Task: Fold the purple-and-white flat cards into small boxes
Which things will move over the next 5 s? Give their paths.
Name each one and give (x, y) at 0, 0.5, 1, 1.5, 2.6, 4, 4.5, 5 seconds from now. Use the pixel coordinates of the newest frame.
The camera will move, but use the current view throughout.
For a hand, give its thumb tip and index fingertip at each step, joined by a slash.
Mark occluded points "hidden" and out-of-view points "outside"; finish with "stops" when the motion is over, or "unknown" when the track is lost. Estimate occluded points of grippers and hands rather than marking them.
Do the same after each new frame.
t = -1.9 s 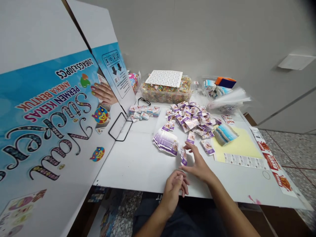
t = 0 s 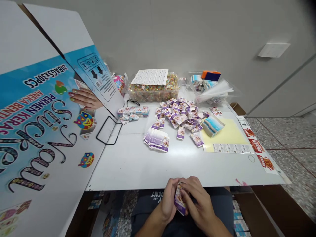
purple-and-white card box: (181, 199) (181, 200) (181, 192) (179, 184) hidden hidden hidden hidden
purple-and-white card box: (164, 144) (164, 144) (164, 144) (164, 144) (170, 147) (185, 200) (182, 193) (179, 186)
left hand: (179, 179)/(184, 187) (176, 174)/(190, 184) (175, 170)/(188, 183) (169, 168)/(180, 170) (159, 166)/(173, 169) unknown
right hand: (184, 193)/(178, 187) (181, 186)/(179, 189) (179, 176)/(179, 181) (180, 171)/(177, 167) (169, 157)/(171, 136) (187, 193)/(175, 186) unknown

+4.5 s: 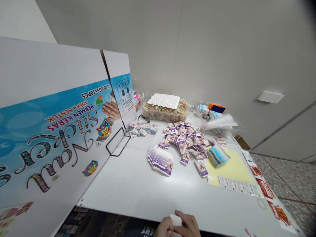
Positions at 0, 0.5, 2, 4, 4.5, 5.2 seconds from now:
purple-and-white card box: (184, 231) (181, 222) (178, 212) (183, 158) stops

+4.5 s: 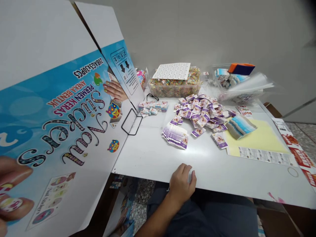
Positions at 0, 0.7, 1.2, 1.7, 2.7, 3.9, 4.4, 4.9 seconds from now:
purple-and-white card box: (184, 141) (184, 141) (184, 141) (186, 140) (203, 202) (202, 195) (201, 191) (198, 187)
left hand: (192, 172)/(194, 169) (192, 173)/(194, 170) (192, 173)/(194, 171) (193, 173)/(195, 172) (206, 191)/(217, 202) (205, 184)/(206, 185) (205, 181)/(203, 186) (202, 179)/(203, 179)

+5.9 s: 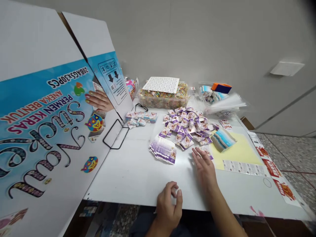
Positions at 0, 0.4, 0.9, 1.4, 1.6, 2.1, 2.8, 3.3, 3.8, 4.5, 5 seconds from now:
purple-and-white card box: (172, 155) (172, 155) (172, 155) (172, 155) (173, 158) (185, 196) (192, 218) (186, 226) (181, 213) (188, 197) (188, 202)
left hand: (177, 191)/(176, 185) (180, 191)/(180, 185) (180, 191)/(182, 186) (182, 192)/(183, 186) (181, 193)/(183, 187) (174, 182)/(186, 188) (199, 214)/(201, 210) (183, 193)/(193, 200) (181, 198)/(190, 206) (191, 194)/(193, 198) (190, 194)/(192, 204)
right hand: (198, 155)/(197, 151) (179, 144)/(179, 135) (175, 134)/(178, 125) (168, 166)/(167, 148) (171, 165)/(170, 147) (191, 210)/(181, 176) (199, 225)/(192, 197) (190, 214)/(182, 197) (193, 216)/(188, 203) (197, 196)/(197, 188) (195, 192)/(192, 188)

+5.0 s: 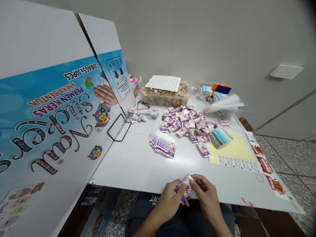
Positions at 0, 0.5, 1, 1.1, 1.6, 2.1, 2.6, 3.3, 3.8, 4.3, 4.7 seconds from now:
purple-and-white card box: (184, 188) (184, 187) (184, 188) (186, 177) hidden hidden hidden hidden hidden hidden hidden
purple-and-white card box: (171, 150) (171, 150) (171, 150) (171, 150) (171, 150) (171, 150) (193, 156) (187, 146) (183, 144) (189, 150) (185, 150)
left hand: (186, 182)/(188, 192) (185, 182)/(187, 192) (181, 183)/(185, 193) (182, 184)/(188, 188) (187, 189)/(188, 185) (186, 184)/(186, 184) (186, 149)/(192, 158) (185, 140)/(191, 146) (188, 141)/(189, 146) (189, 141)/(191, 148) (183, 141)/(189, 148)
right hand: (191, 180)/(189, 178) (192, 184)/(189, 179) (185, 180)/(184, 174) (190, 167)/(190, 160) (172, 158)/(174, 143) (170, 156)/(171, 146) (190, 163)/(197, 143) (198, 138)/(194, 129) (188, 142)/(184, 140) (188, 145)/(188, 148) (185, 144)/(185, 140)

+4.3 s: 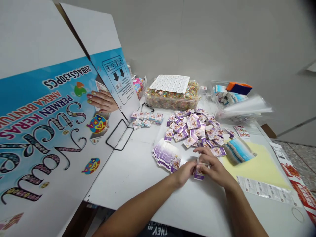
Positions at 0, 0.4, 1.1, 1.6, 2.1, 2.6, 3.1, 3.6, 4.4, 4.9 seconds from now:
purple-and-white card box: (199, 171) (193, 170) (186, 163) (190, 165) (191, 161) (196, 154) (196, 154) hidden hidden hidden
purple-and-white card box: hidden hidden hidden hidden hidden hidden (178, 159) (186, 153) (188, 166) (189, 161)
purple-and-white card box: hidden hidden hidden hidden hidden hidden hidden (175, 164) (188, 174) (188, 174)
left hand: (199, 159)/(202, 167) (191, 155)/(199, 166) (186, 146)/(194, 158) (190, 148)/(195, 162) (189, 146)/(190, 152) (170, 144)/(175, 144) (171, 143)/(177, 144) (175, 138)/(177, 147) (196, 154)/(194, 164) (191, 152)/(196, 158)
right hand: (197, 164)/(198, 166) (194, 161)/(194, 156) (190, 158)/(188, 154) (193, 153)/(191, 156) (195, 152)/(195, 150) (176, 169)/(175, 153) (174, 173)/(174, 155) (187, 161)/(194, 143) (194, 162)/(192, 150) (194, 158)/(195, 146)

